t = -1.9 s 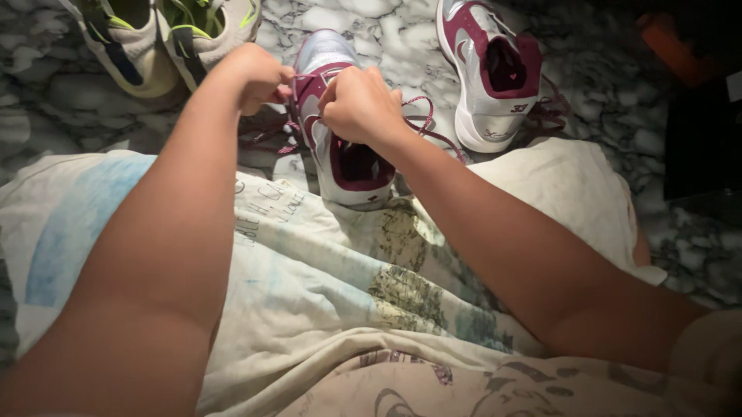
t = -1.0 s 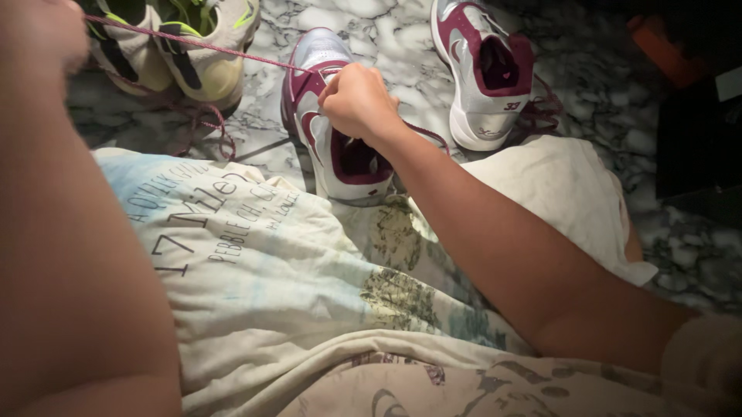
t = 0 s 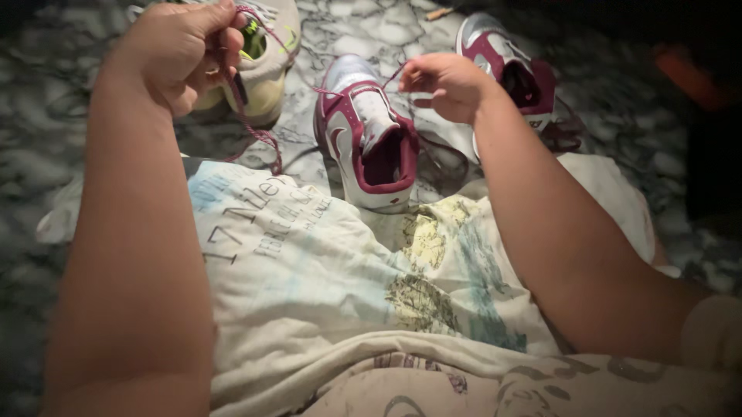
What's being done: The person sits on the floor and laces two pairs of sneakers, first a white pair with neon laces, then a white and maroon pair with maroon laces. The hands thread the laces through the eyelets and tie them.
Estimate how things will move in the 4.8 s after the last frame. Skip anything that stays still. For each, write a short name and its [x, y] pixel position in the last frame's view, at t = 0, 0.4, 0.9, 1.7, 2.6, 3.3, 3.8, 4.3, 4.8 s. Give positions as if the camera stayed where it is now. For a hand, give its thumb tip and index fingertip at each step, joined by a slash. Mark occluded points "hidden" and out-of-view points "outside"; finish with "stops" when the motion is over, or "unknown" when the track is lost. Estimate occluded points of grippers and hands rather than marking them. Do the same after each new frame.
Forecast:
maroon shoelace: [342, 93] [367, 80] [370, 88] [368, 95] [410, 37] outside outside hidden hidden
left hand: [231, 0]/[238, 26] outside/[234, 15] outside outside outside outside unknown
right hand: [414, 61]/[411, 73] [492, 6]/[484, 24] [564, 23]/[557, 17] [692, 2]/outside outside outside unknown

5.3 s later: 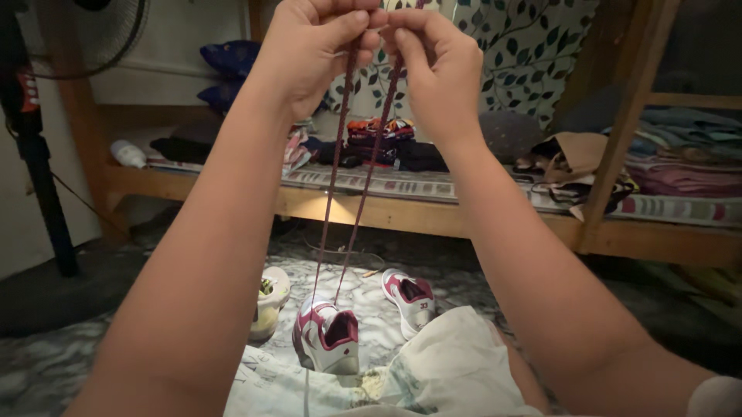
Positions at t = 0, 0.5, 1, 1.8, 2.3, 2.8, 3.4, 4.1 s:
maroon shoelace: [357, 151] [361, 141] [367, 140] [367, 148] [365, 166] [362, 166] [368, 167] [325, 194]
left hand: [361, 13]/[372, 9] outside outside/[400, 2] [387, 15]/[388, 28] [385, 29]/[382, 39] [387, 35]/[392, 58] [382, 59]/[400, 78] [318, 151]/[340, 164]
right hand: [404, 29]/[391, 20] outside outside [409, 4]/[399, 4] [403, 19]/[395, 19] [402, 16]/[399, 26] [417, 17]/[398, 27] [436, 132]/[428, 135]

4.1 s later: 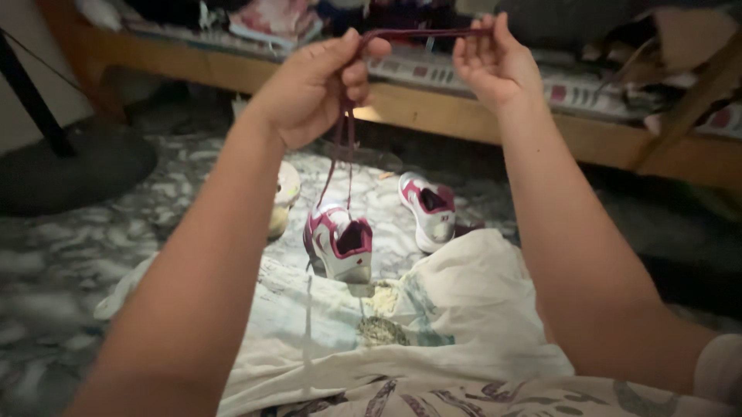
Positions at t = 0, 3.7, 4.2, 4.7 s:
maroon shoelace: [351, 98] hidden hidden [337, 175]
right hand: [505, 17]/[493, 22] [338, 246]/[332, 242] [345, 220]/[341, 222] [382, 165]/[376, 168]

